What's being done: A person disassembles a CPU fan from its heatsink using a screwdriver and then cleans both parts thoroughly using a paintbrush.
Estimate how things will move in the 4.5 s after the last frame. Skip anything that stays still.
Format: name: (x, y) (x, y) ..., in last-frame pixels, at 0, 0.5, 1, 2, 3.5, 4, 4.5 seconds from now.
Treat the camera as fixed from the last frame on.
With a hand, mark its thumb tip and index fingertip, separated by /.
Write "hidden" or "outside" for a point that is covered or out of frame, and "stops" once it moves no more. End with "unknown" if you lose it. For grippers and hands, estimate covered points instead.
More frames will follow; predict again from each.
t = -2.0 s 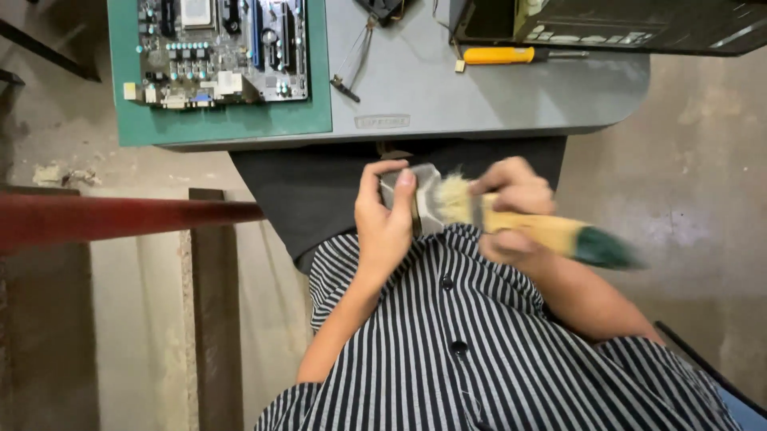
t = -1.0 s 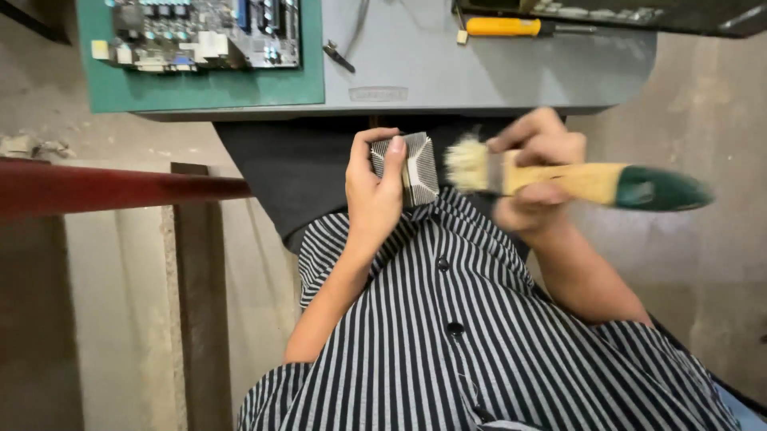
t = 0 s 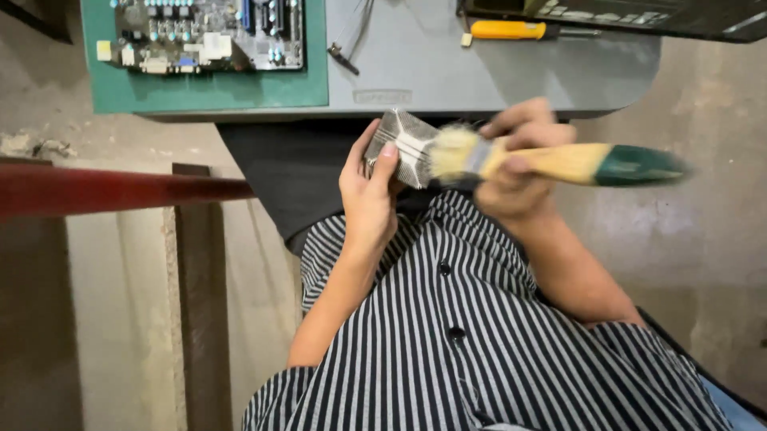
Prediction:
wooden paintbrush with green tip: (554, 162) (495, 156) (546, 178) (635, 117) (550, 203) (471, 158) (500, 167)
left hand: (396, 144)/(376, 121) (403, 144)/(379, 118) (402, 137)/(379, 109) (386, 144)/(375, 130) (395, 142)/(387, 135) stops
right hand: (506, 157)/(494, 159) (472, 162)/(474, 166) (505, 184)/(501, 174) (655, 116)/(592, 115) (486, 193)/(487, 175) (451, 159)/(462, 162) (472, 163)/(474, 162)

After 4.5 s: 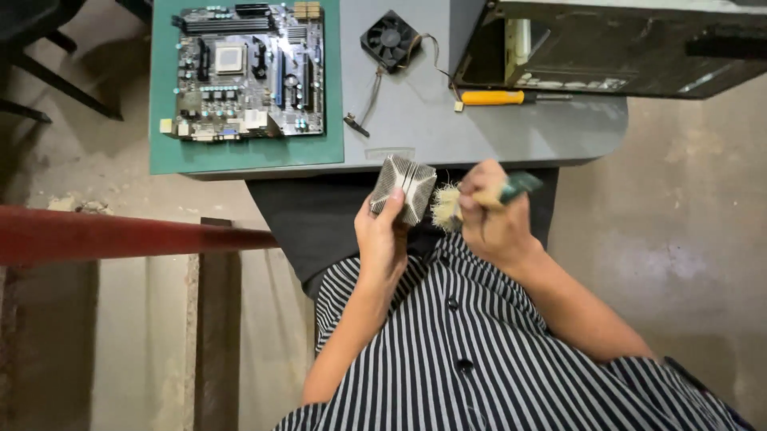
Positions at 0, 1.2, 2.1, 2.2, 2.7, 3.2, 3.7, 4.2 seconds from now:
square finned aluminum heatsink: (403, 189) (402, 182) (400, 184) (407, 180) (392, 183) (386, 206) (408, 211) (423, 213)
wooden paintbrush with green tip: (487, 198) (544, 200) (495, 205) (496, 212) (534, 192) (528, 154) (553, 196) (561, 219)
left hand: (402, 185)/(393, 180) (405, 186)/(387, 177) (409, 182)/(384, 167) (415, 183)/(388, 165) (400, 184)/(376, 171) (330, 185)/(373, 161) (356, 190)/(406, 160) (386, 227)/(421, 170)
right hand: (462, 194)/(465, 196) (506, 197)/(509, 194) (467, 209)/(470, 197) (467, 209)/(470, 192) (506, 196)/(499, 200) (532, 151)/(525, 132) (529, 196)/(532, 186) (526, 211)/(521, 211)

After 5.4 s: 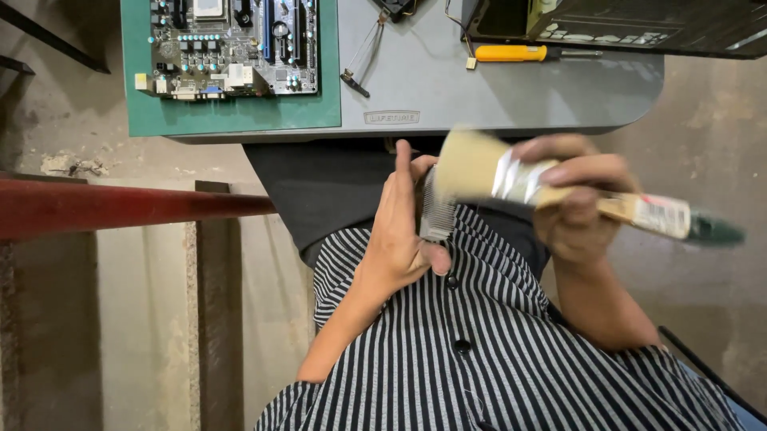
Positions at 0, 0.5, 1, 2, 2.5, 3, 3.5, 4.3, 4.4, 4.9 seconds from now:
square finned aluminum heatsink: (436, 207) (448, 217) (434, 199) (420, 192) (417, 186) (409, 187) (410, 174) (395, 163) (392, 169) (406, 177)
wooden paintbrush with green tip: (585, 195) (595, 206) (639, 207) (586, 217) (532, 225) (523, 201) (459, 216) (475, 185) (469, 193) (611, 182)
left hand: (452, 268)/(406, 145) (457, 275)/(420, 151) (415, 230)/(419, 139) (367, 151)/(436, 144) (354, 156)/(421, 135) (344, 160)/(406, 128) (363, 157)/(397, 127) (338, 162)/(353, 116) (335, 166)/(355, 114) (358, 154)/(395, 129)
right hand: (577, 200)/(551, 182) (560, 189)/(541, 188) (608, 192)/(587, 221) (518, 200)/(516, 209) (498, 249)/(477, 235) (486, 189)/(476, 222) (431, 222)/(438, 183) (446, 173)/(426, 183) (440, 181)/(432, 204) (581, 176)/(529, 149)

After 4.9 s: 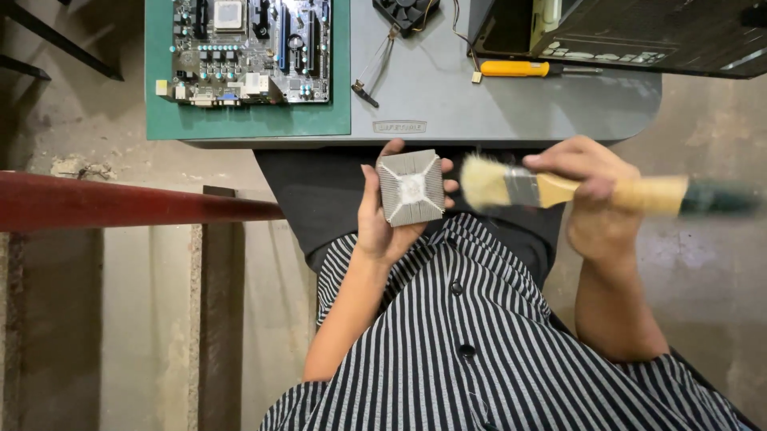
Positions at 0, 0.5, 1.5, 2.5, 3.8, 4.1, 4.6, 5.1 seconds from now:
square finned aluminum heatsink: (410, 188) (418, 196) (418, 192) (446, 189) (414, 168) (439, 180) (424, 171) (444, 178)
wooden paintbrush with green tip: (605, 192) (518, 218) (521, 253) (577, 278) (506, 184) (540, 202) (555, 201) (504, 252)
left hand: (365, 166)/(400, 142) (373, 172)/(407, 143) (368, 172)/(398, 138) (400, 164)/(456, 133) (368, 146)/(413, 118) (393, 151)/(440, 127) (386, 151)/(424, 125) (406, 153)/(438, 128)
right hand: (577, 186)/(527, 161) (473, 222)/(459, 216) (474, 251)/(478, 248) (517, 268)/(501, 265) (481, 189)/(470, 184) (508, 186)/(473, 181) (512, 183)/(483, 180) (449, 231)/(442, 233)

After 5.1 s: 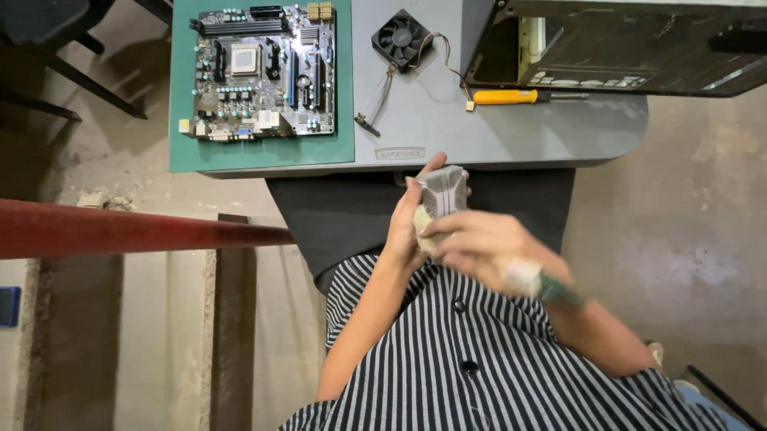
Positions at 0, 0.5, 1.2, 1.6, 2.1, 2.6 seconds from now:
square finned aluminum heatsink: (442, 196) (437, 190) (411, 193) (403, 190) (399, 178) (408, 174)
wooden paintbrush with green tip: (499, 263) (496, 261) (563, 195) (545, 189) (555, 178) (514, 193)
left hand: (405, 174)/(436, 150) (393, 171)/(429, 147) (365, 174)/(418, 156) (355, 169)/(414, 153) (351, 166)/(391, 159) (403, 175)/(401, 170)
right hand: (445, 245)/(439, 247) (452, 257)/(446, 261) (516, 177)/(498, 194) (517, 166)/(486, 197) (532, 143)/(498, 186) (483, 167)/(466, 178)

